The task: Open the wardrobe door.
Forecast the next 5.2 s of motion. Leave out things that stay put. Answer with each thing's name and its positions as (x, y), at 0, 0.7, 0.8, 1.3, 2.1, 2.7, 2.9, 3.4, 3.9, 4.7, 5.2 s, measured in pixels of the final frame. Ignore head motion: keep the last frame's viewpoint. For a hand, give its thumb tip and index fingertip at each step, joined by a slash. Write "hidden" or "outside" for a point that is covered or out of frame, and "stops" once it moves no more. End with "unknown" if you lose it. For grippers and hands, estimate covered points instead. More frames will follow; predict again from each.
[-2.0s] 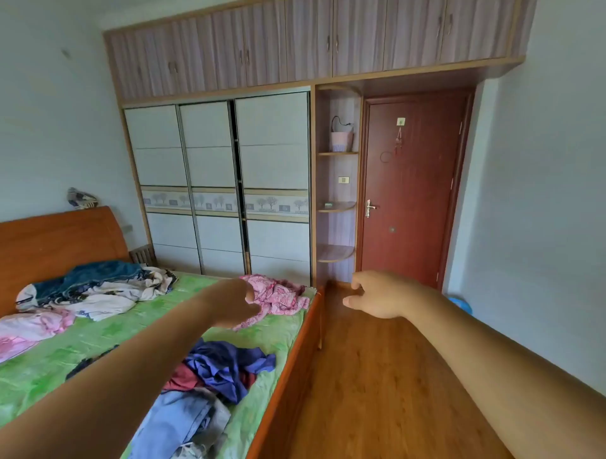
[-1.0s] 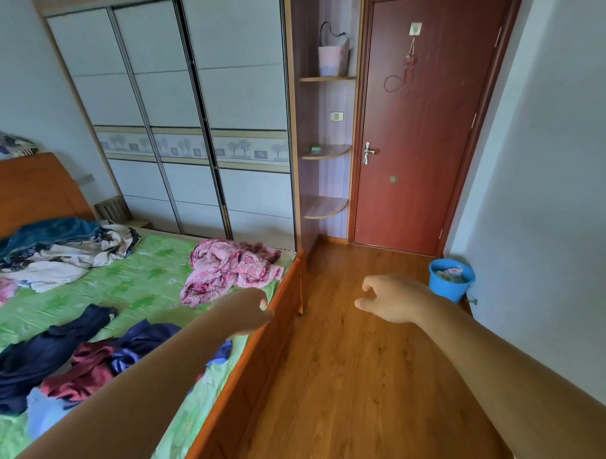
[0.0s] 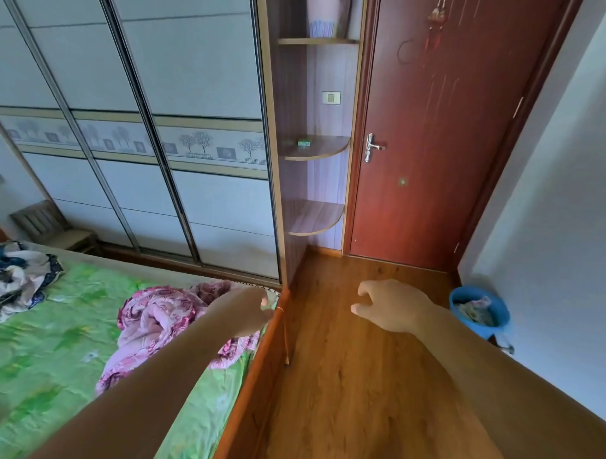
white sliding wardrobe door with tree pattern: (210, 133) (210, 133) (210, 133) (210, 133) (210, 133) (210, 133) (210, 133) (210, 133) (210, 133) (210, 133) (211, 113)
left hand: (274, 308)/(267, 301) (289, 209)/(282, 210) (286, 204)/(279, 206) (262, 185)/(257, 190) (238, 181)/(228, 188) (200, 178)/(194, 183) (177, 176)/(172, 181) (179, 164)/(176, 169) (202, 158)/(200, 161) (206, 160)/(208, 161) (208, 129)/(211, 122)
right hand: (352, 304)/(359, 291) (335, 194)/(336, 194) (330, 189)/(330, 188) (292, 171)/(293, 171) (254, 167)/(251, 168) (215, 170)/(214, 172) (196, 169)/(196, 171) (194, 159)/(195, 160) (208, 154)/(212, 156) (216, 154)/(223, 155) (232, 123)/(234, 100)

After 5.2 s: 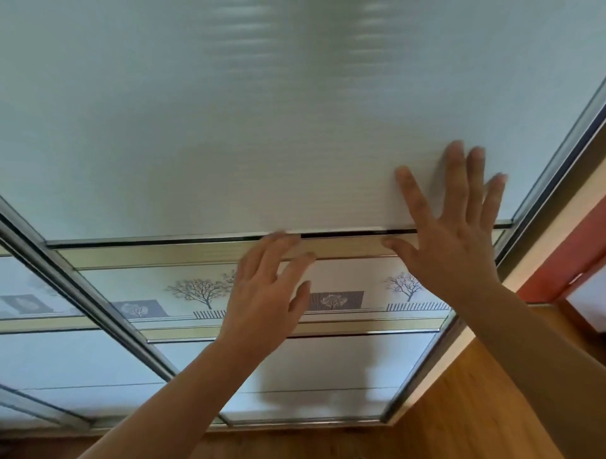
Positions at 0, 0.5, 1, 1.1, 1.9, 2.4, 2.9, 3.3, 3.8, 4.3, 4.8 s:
white sliding wardrobe door with tree pattern: (298, 213) (295, 206) (227, 207) (210, 210) (63, 199) outside outside outside outside outside outside
left hand: (302, 277)/(307, 251) (291, 265)/(289, 201) (220, 271)/(193, 203) (210, 278)/(170, 207) (234, 246)/(153, 195) (184, 248)/(74, 199) (130, 249)/(7, 201) (102, 253)/outside (86, 257)/outside (73, 394)/(30, 396) outside
right hand: (385, 238)/(411, 168) (368, 240)/(396, 163) (303, 247)/(297, 186) (305, 222)/(307, 182) (206, 169)/(220, 160) (112, 183)/(142, 162) (52, 195)/(67, 147) (19, 200)/(39, 162) (36, 218)/(63, 201) (155, 311)/(158, 299) outside

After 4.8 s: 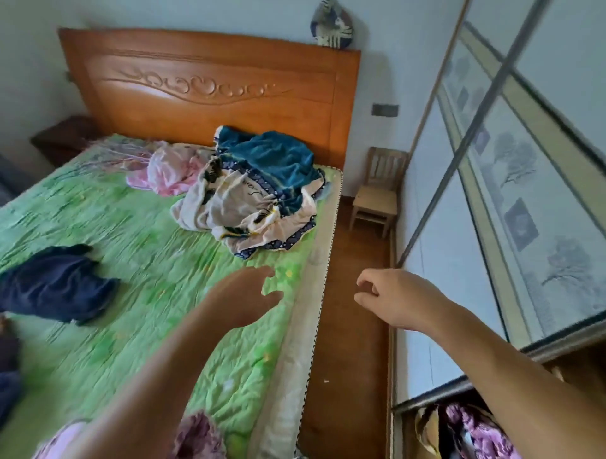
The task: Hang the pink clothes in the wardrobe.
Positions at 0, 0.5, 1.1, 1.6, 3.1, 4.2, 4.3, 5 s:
pink floral jacket: (194, 437) (194, 437) (194, 437) outside outside outside outside outside
left hand: (283, 291)/(274, 269) (147, 348)/(134, 332) outside outside outside outside outside outside
right hand: (355, 292)/(358, 284) (211, 308)/(213, 299) (131, 424)/(127, 417) outside outside outside outside outside

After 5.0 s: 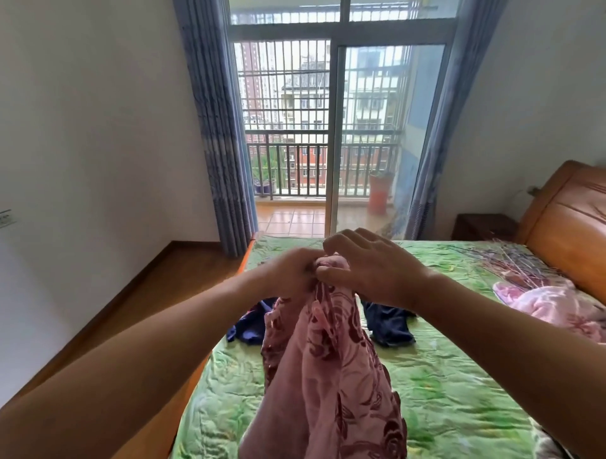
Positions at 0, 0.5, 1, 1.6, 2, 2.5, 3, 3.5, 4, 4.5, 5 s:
pink floral jacket: (324, 374) (292, 354) (288, 343) (316, 350) (330, 364) (398, 383) outside outside outside hidden hidden
left hand: (318, 282)/(325, 277) (295, 241)/(312, 221) (202, 256)/(214, 242) (234, 297)/(252, 257) (260, 269)/(256, 273) (361, 308)/(374, 306) (570, 433)/(582, 431) outside unknown
right hand: (331, 268)/(320, 261) (319, 333)/(332, 281) (372, 273)/(365, 267) (393, 257)/(389, 249) (438, 293)/(428, 286) (502, 358)/(501, 353) outside outside unknown

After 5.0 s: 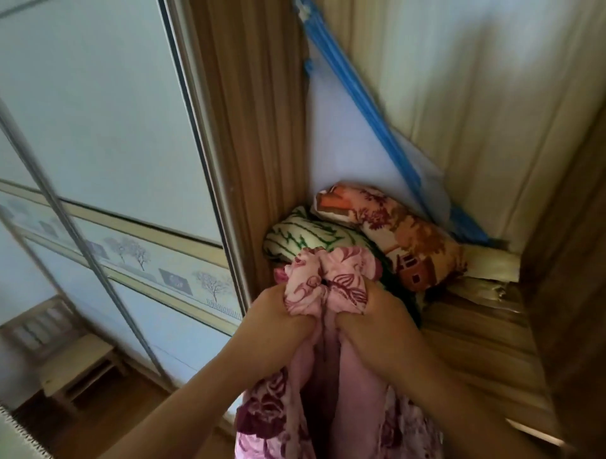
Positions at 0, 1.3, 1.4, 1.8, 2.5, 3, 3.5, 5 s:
pink floral jacket: (327, 364) outside outside (432, 176) (414, 217) stops
left hand: (310, 320)/(310, 321) outside outside (389, 120)/(381, 125) (384, 158)/(377, 144) outside outside outside
right hand: (334, 298)/(325, 296) outside outside (523, 138)/(527, 131) (453, 152)/(460, 164) outside outside unknown

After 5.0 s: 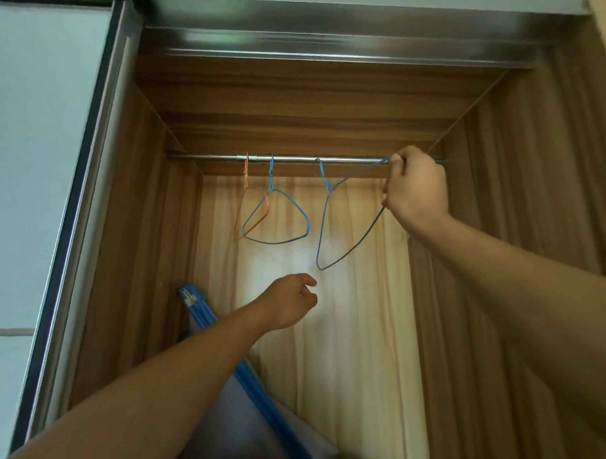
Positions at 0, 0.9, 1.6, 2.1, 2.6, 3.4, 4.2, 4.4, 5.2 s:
pink floral jacket: outside outside outside outside outside outside (362, 337) (368, 314) (388, 257)
blue wire hanger: (346, 210) (308, 426) outside outside outside (336, 384) (348, 269) (353, 246) (372, 180)
left hand: (313, 292)/(317, 282) (306, 375)/(307, 383) (338, 429)/(337, 434) (332, 439)/(333, 447) outside (326, 415)/(305, 375) (324, 280)/(307, 264) (330, 258)/(313, 247) (355, 197)/(339, 188)
right hand: (396, 153)/(388, 170) (395, 443)/(411, 458) (367, 435)/(367, 436) outside/(342, 440) outside/(352, 444) (365, 393)/(368, 372) (384, 278)/(386, 254) (393, 244)/(388, 226) (401, 169)/(399, 163)

